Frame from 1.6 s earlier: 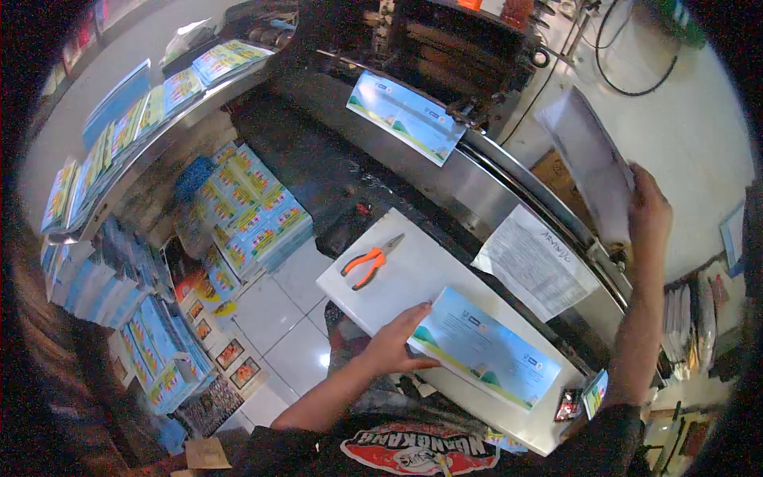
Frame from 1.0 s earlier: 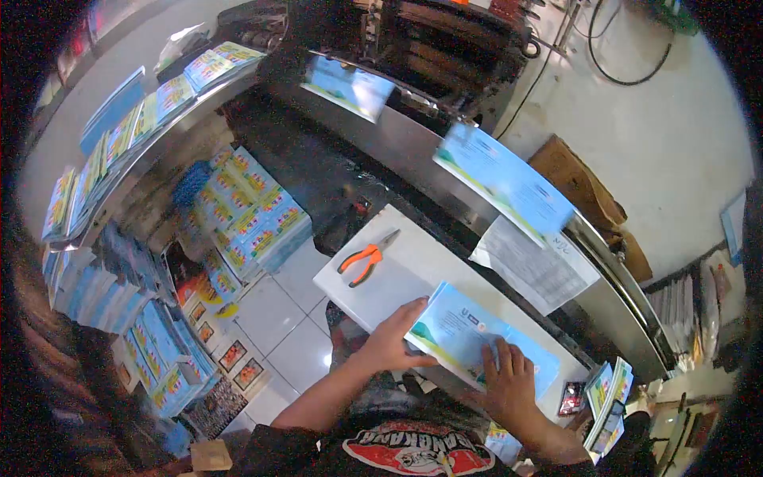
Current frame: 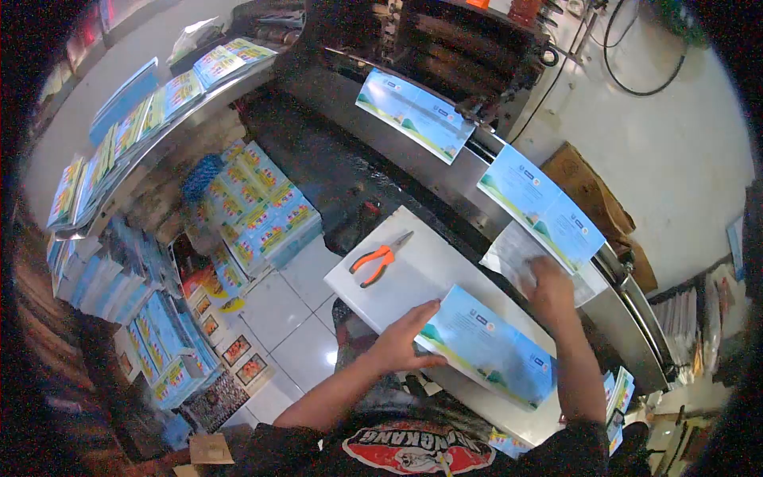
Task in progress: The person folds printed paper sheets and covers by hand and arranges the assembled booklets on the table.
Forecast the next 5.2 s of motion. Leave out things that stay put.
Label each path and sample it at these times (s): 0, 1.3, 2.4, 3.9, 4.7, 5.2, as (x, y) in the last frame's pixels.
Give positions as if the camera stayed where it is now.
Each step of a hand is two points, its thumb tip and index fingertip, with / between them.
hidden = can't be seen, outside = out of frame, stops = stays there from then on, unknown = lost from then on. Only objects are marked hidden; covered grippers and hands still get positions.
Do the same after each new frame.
blue-covered booklet: (489, 346) (549, 195) (412, 115) hidden hidden hidden
blue-covered booklet: hidden (492, 345) (579, 206) (414, 114) (414, 114) hidden
blue-covered booklet: hidden hidden (492, 346) (594, 131) (414, 113) (414, 113)
blue-covered booklet: hidden hidden hidden (493, 346) (486, 340) (615, 171)
right hand: (525, 286)/(529, 264) (559, 226)/(551, 210) (627, 231)/(629, 204) (611, 199)/(612, 171) (503, 388)/(509, 361) (648, 211)/(648, 176)

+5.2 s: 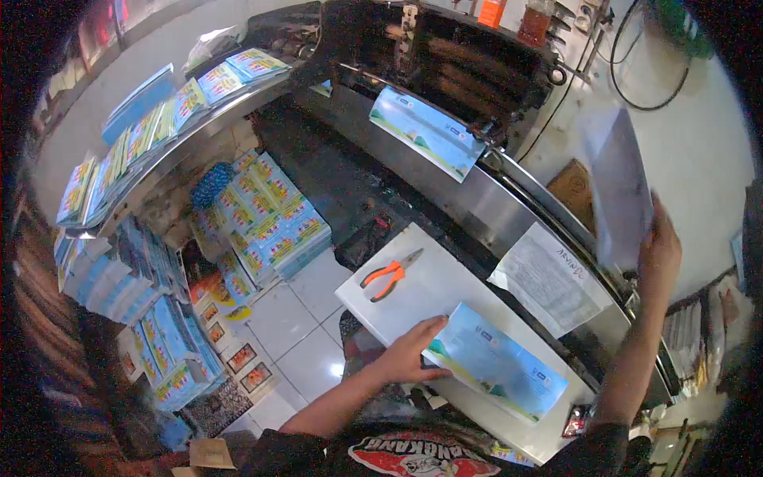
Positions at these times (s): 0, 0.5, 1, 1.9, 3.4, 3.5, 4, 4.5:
blue-covered booklet: (620, 191) (544, 219) (559, 236) (559, 236) hidden hidden hidden hidden
blue-covered booklet: (496, 361) (496, 361) (496, 361) (500, 361) (429, 133) stops
blue-covered booklet: hidden hidden hidden hidden (507, 347) (534, 320) (555, 226) (419, 131)
right hand: (651, 228)/(652, 194) (552, 263)/(544, 232) (498, 388)/(516, 358) (541, 381)/(542, 362) (562, 352)/(562, 338) (600, 316)/(599, 297) (560, 264)/(556, 246) (496, 406)/(506, 381)

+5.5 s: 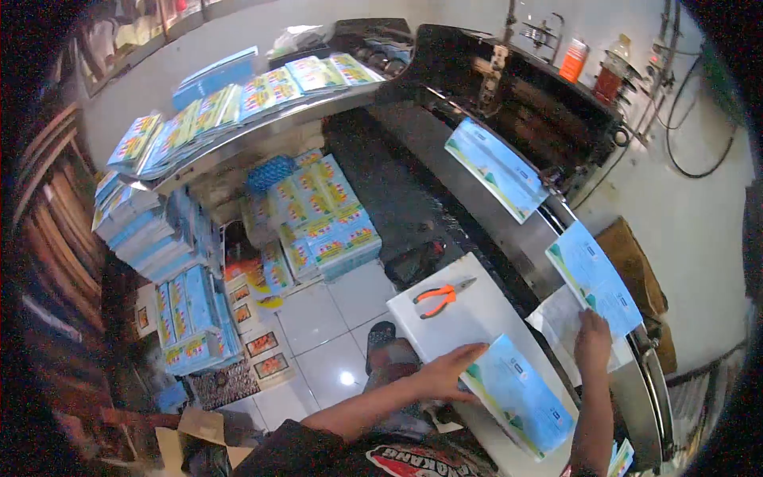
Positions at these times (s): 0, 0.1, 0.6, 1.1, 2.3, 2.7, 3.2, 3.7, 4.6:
blue-covered booklet: (519, 396) (519, 396) (517, 389) (658, 227) (488, 166) (488, 166) (488, 166) hidden hidden
blue-covered booklet: hidden hidden hidden (518, 396) (575, 349) (604, 271) (495, 168) stops
blue-covered booklet: hidden hidden hidden hidden (516, 395) (516, 395) (509, 394) (554, 372) (502, 176)
right hand: (587, 327)/(586, 313) (564, 368)/(571, 353) (533, 436)/(539, 412) (677, 276)/(678, 247) (627, 357)/(631, 342) (607, 293)/(608, 271) (497, 437)/(521, 400) (602, 373)/(606, 363) (501, 438)/(527, 410)

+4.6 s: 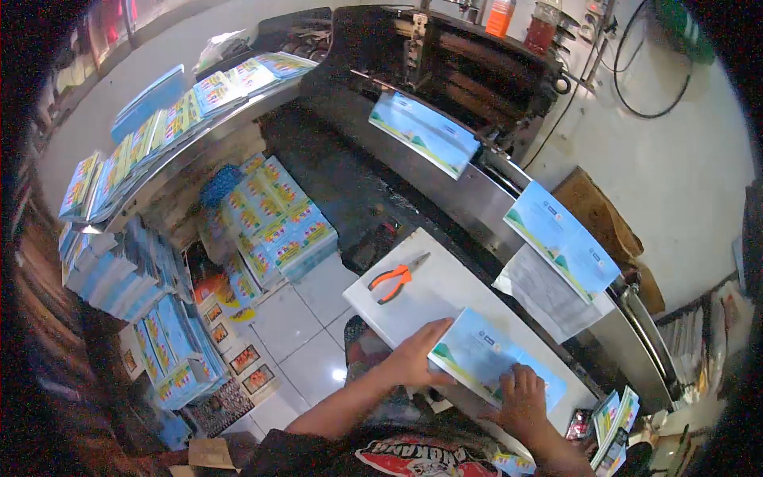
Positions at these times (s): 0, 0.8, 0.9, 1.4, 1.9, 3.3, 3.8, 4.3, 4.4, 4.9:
blue-covered booklet: (561, 241) (561, 241) (561, 241) (561, 241) (561, 241) (533, 367) (533, 379) (513, 378) (512, 383) (521, 418)
blue-covered booklet: (495, 361) (621, 154) (622, 166) (562, 239) (567, 243) stops
left hand: (452, 380)/(450, 320) (451, 376)/(448, 318) (450, 375)/(448, 319) (452, 369)/(451, 318) (427, 156)/(429, 168) (409, 358)/(426, 326) (442, 365)/(449, 335) (440, 388)/(448, 355) (438, 388)/(447, 362) (436, 397)/(442, 408)
right hand: (489, 410)/(509, 378) (664, 197)/(662, 165) (670, 184)/(668, 161) (566, 267)/(563, 251) (518, 391)/(527, 367) (530, 387)/(546, 365) (583, 384)/(576, 393) (576, 386)/(571, 391) (579, 387)/(573, 392) (573, 436)/(580, 431)

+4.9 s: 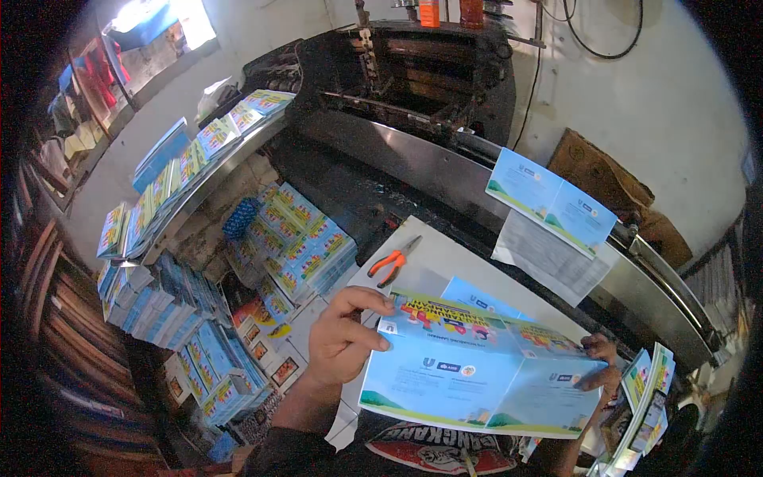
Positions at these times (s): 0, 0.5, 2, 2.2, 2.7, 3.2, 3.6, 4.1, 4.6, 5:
blue-covered booklet: (489, 367) (483, 378) (538, 368) (558, 350) (579, 322) (534, 368) (530, 366) (541, 385) (596, 348) (568, 338)
left hand: (384, 338)/(385, 345) (403, 331)/(397, 294) (549, 416)/(561, 333) (574, 416)/(603, 326) unknown
right hand: (574, 395)/(583, 390) (580, 383)/(582, 373) (564, 420)/(587, 374) (597, 430)/(626, 388) (682, 400)/(695, 399) (673, 415)/(684, 406) (671, 417)/(684, 407) (675, 410)/(683, 409) unknown

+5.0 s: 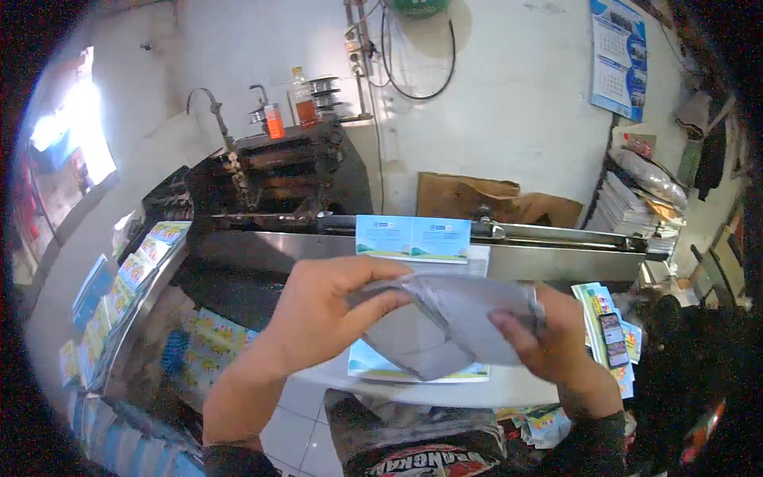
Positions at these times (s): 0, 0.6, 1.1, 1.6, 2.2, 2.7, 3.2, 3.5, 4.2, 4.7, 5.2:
blue-covered booklet: (444, 320) (406, 424) (403, 429) (414, 422) (420, 415) (444, 414) (452, 410) (451, 404) (439, 404) (437, 402) (427, 315)
left hand: (404, 301)/(402, 277) (365, 408)/(372, 406) (361, 398)/(370, 390) (353, 389)/(355, 383) (352, 377)/(335, 377) (368, 371)/(360, 366) (369, 369)/(348, 369) (375, 359)/(350, 359) (375, 360)/(374, 355) (384, 358)/(380, 346) (385, 302)/(375, 303)
right hand: (494, 326)/(501, 299) (411, 402)/(386, 384) (403, 400)/(401, 389) (388, 385)/(381, 379) (388, 375)/(380, 363) (415, 383)/(412, 369) (417, 376)/(414, 360) (420, 359)/(415, 345) (420, 360)/(411, 353) (408, 354)/(399, 343) (405, 339)/(415, 320)

